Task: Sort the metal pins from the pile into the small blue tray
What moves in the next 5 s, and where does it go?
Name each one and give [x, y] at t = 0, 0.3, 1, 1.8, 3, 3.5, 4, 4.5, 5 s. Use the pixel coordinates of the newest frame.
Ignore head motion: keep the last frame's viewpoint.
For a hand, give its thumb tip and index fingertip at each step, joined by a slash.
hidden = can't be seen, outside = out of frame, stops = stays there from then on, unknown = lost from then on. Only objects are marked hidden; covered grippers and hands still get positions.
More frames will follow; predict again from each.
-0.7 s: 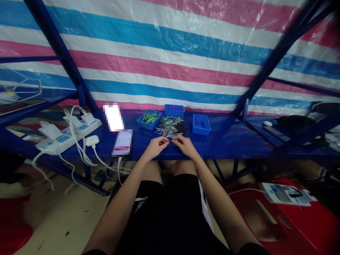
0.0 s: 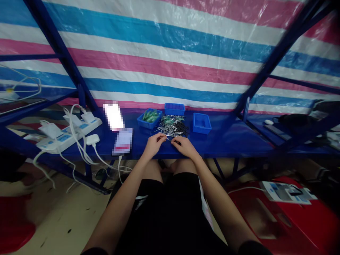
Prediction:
single metal pin: [169, 139] [173, 138] [200, 116] hidden hidden hidden hidden hidden hidden
small green plastic bag: [169, 121] [169, 121] [169, 121] [174, 124] [173, 141] [172, 142] [171, 141] stops
left hand: [166, 137]/[167, 139] [170, 140]/[169, 144] [168, 138]/[168, 138] [167, 138]/[168, 135] [170, 141]/[169, 142] [174, 150]/[172, 143] [169, 141]/[168, 140] stops
right hand: [173, 143]/[171, 144] [177, 138]/[176, 142] [201, 119]/[200, 122] [178, 122]/[177, 125] [176, 146]/[172, 135] [175, 147]/[176, 143] [175, 141]/[175, 141] [176, 140]/[176, 141] [172, 142]/[173, 139]

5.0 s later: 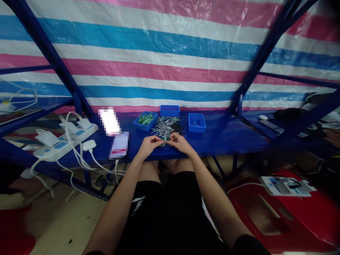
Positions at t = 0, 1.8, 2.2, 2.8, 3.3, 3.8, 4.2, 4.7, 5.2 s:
small green plastic bag: [166, 140] [146, 117] hidden hidden hidden hidden hidden hidden hidden
small green plastic bag: hidden hidden [160, 122] [158, 126] [150, 106] hidden hidden hidden hidden
small green plastic bag: hidden hidden hidden hidden hidden hidden hidden [175, 116] [167, 137]
left hand: [164, 142]/[163, 142] [159, 137]/[160, 135] [161, 139]/[163, 138] [163, 142]/[166, 140] [163, 142]/[166, 141] [163, 141]/[166, 140] [163, 141]/[166, 140] [163, 140]/[164, 138] [164, 141]/[163, 134]
right hand: [167, 143]/[169, 140] [146, 120]/[146, 122] [173, 117]/[171, 117] [159, 127]/[158, 123] [153, 106]/[149, 104] [161, 114]/[161, 112] [169, 118]/[168, 116] [176, 114]/[175, 113] [171, 140]/[172, 139]

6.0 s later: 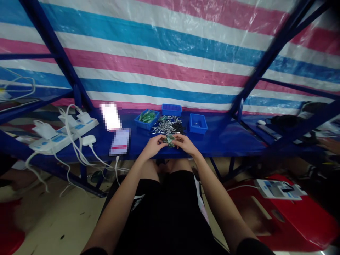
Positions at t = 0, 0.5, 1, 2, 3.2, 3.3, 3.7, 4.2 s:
small green plastic bag: [169, 140] [169, 142] [171, 140] [170, 138] [170, 139] [169, 138] [145, 103] [151, 118]
left hand: [168, 144]/[167, 140] [166, 141]/[164, 140] [169, 143]/[168, 139] [167, 140]/[165, 144] [166, 140]/[165, 140] [166, 141]/[165, 140] [144, 106]/[144, 104] [153, 117]/[154, 114]
right hand: [172, 143]/[171, 139] [172, 143]/[173, 142] [175, 139]/[173, 138] [174, 139]/[174, 143] [174, 140]/[172, 143] [174, 140]/[173, 143] [176, 137]/[173, 136] [170, 128]/[168, 127]

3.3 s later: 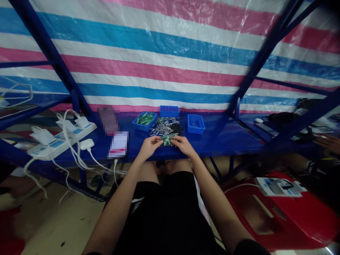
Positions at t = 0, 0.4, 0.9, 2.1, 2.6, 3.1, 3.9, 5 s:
small green plastic bag: [167, 140] [142, 106] [148, 120] hidden hidden hidden hidden hidden
small green plastic bag: hidden hidden [164, 129] [167, 138] [168, 140] stops
left hand: [164, 143]/[163, 142] [141, 109]/[141, 107] [150, 120]/[151, 117] [167, 140]/[167, 140] [167, 142]/[170, 137] [167, 142]/[168, 142] [165, 138]/[166, 137] [167, 138]/[167, 137]
right hand: [171, 141]/[171, 144] [173, 138]/[171, 138] [168, 129]/[165, 129] [172, 139]/[170, 138] [173, 140]/[171, 140] [171, 143]/[169, 139] [176, 138]/[172, 138] [174, 140]/[171, 139]

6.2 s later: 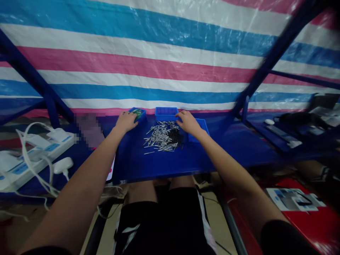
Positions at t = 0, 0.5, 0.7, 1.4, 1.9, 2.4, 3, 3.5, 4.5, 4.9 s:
blue tray of green bags: [135, 117] [131, 117] [131, 117] [131, 117] [131, 117] [131, 117] [150, 117] [162, 121] [164, 125] [164, 125]
empty blue tray: [167, 114] [167, 115] [167, 117] [167, 117] [136, 120] [128, 143] [131, 143] stops
left hand: [139, 123]/[137, 118] [154, 127]/[153, 125] [157, 130]/[157, 130] [156, 132]/[156, 126] [130, 137]/[138, 135] [124, 160]/[134, 156] [131, 158]/[138, 155] [129, 159]/[139, 156] [142, 153]/[146, 145] [157, 165]/[163, 157]
right hand: [178, 121]/[175, 117] [179, 120]/[172, 118] [180, 123]/[173, 122] [177, 120]/[173, 121] [155, 110]/[148, 105] [143, 117]/[138, 114] [158, 118]/[156, 118] [170, 126]/[167, 125] [193, 139]/[193, 134] [176, 131]/[177, 129]

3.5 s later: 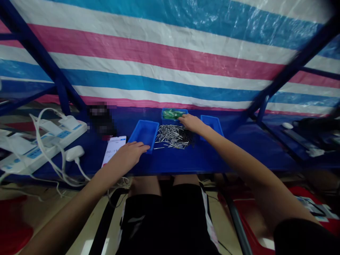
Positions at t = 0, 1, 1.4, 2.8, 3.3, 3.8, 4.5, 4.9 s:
blue tray with a few pins: [212, 126] [210, 130] [212, 132] [212, 132] [213, 131] [206, 132] [208, 136] [208, 136]
left hand: [139, 152]/[149, 150] [154, 148]/[158, 140] [168, 161]/[174, 154] [165, 159]/[168, 155] [163, 157]/[166, 153] [164, 157]/[167, 153] [163, 154]/[167, 153] [172, 154]/[175, 153]
right hand: [182, 122]/[178, 120] [206, 137]/[206, 132] [187, 127]/[188, 125] [161, 131]/[159, 130] [199, 132]/[200, 125] [201, 142]/[200, 135] [178, 158]/[176, 155] [180, 155]/[177, 150]

